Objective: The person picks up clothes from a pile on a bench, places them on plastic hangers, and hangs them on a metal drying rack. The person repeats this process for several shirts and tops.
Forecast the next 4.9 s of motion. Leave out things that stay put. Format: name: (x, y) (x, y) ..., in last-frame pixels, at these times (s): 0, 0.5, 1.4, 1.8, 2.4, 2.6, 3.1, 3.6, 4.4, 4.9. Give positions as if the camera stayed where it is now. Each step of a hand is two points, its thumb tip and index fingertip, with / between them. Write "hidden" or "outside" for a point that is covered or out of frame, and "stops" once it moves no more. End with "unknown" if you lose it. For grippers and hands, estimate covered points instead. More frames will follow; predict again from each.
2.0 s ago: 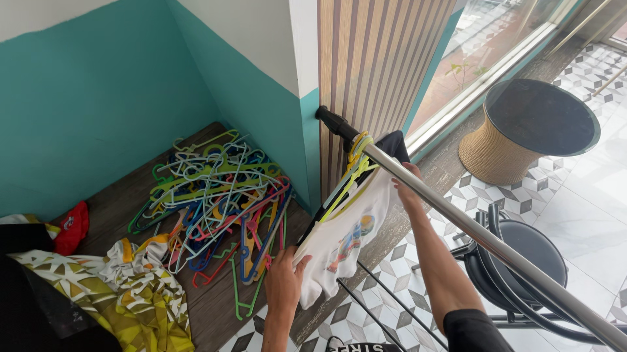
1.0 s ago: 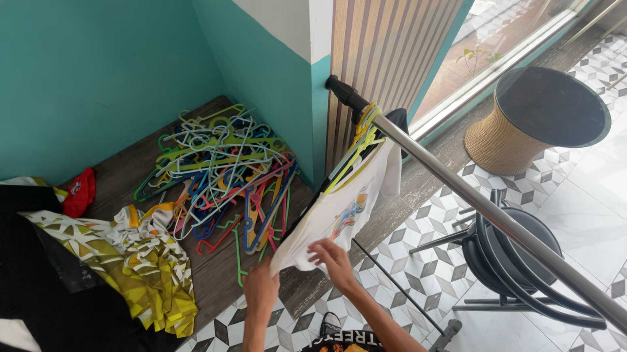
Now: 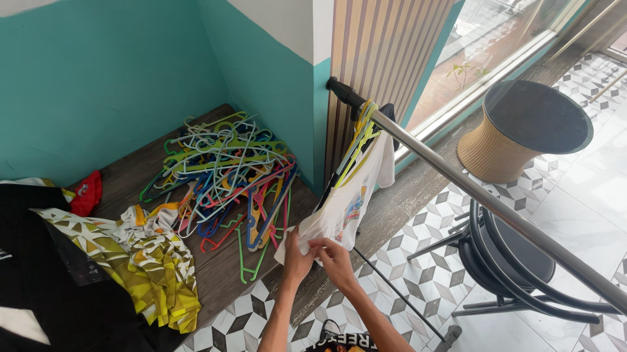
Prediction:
white T-shirt with colorful print: (348, 207) (354, 203) (317, 234) stops
pale blue plastic hanger: hidden hidden hidden hidden (226, 161) (226, 161) (221, 163) (186, 172) (83, 227) (28, 244)
left hand: (314, 246)/(299, 225) (312, 236)/(307, 231) (235, 289)/(240, 280) (215, 279)/(221, 272) (212, 207)/(216, 202) (218, 206)/(220, 199) (219, 201)/(218, 196) (188, 217)/(193, 212) (89, 296)/(107, 284) (57, 300)/(69, 292)
right hand: (318, 248)/(311, 242) (326, 249)/(322, 246) (239, 299)/(235, 294) (219, 302)/(213, 298) (219, 205)/(219, 197) (230, 198)/(232, 189) (236, 191)/(241, 185) (194, 239)/(190, 230) (28, 307)/(22, 300) (44, 257)/(55, 247)

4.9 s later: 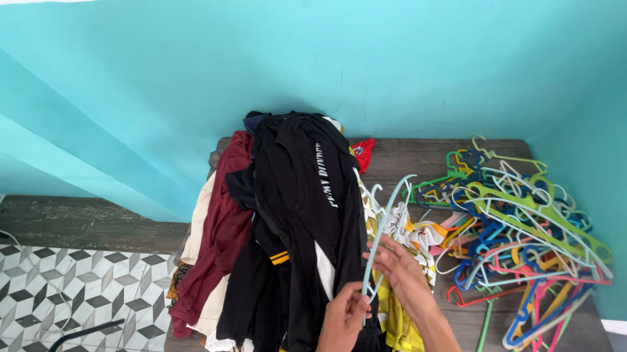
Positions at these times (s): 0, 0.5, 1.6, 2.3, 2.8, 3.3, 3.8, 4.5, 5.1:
pale blue plastic hanger: (383, 235) (370, 232) (417, 223) (481, 234) (504, 245) (534, 252) (523, 213) (507, 208) (466, 238)
black T-shirt with face graphic: hidden hidden (378, 250) (399, 272) (427, 284) (439, 289) (450, 261) (431, 276) (431, 279)
white and yellow patterned jersey: (397, 256) (397, 256) (397, 256) (397, 256) (367, 193) (380, 198) (418, 193) stops
left hand: (368, 297)/(370, 289) (315, 220)/(298, 206) (390, 313)/(389, 310) (404, 330)/(395, 323) (398, 247)/(397, 228) (360, 206)/(356, 200) (420, 241)/(416, 236) (426, 328)/(413, 308) (427, 261)/(433, 249)
right hand: (386, 254)/(379, 238) (368, 230)/(368, 238) (381, 257)/(405, 258) (452, 265)/(460, 271) (489, 278)/(492, 278) (522, 288)/(531, 293) (506, 247)/(516, 252) (482, 236)/(504, 240) (458, 293)/(465, 281)

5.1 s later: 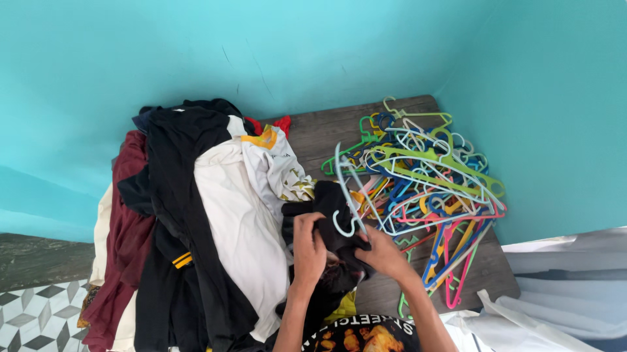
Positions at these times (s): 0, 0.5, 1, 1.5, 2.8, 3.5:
pale blue plastic hanger: (353, 200) (346, 214) (370, 198) (357, 206) (392, 256) (383, 248)
left hand: (317, 230)/(321, 217) (330, 244)/(300, 225) (328, 265)/(316, 247) (299, 234)/(298, 224) (321, 236)/(314, 246) (328, 232)/(320, 227)
right hand: (357, 252)/(363, 239) (358, 257)/(375, 258) (383, 240)/(387, 233) (363, 250)/(376, 249) (408, 241)/(402, 261) (403, 257)/(394, 268)

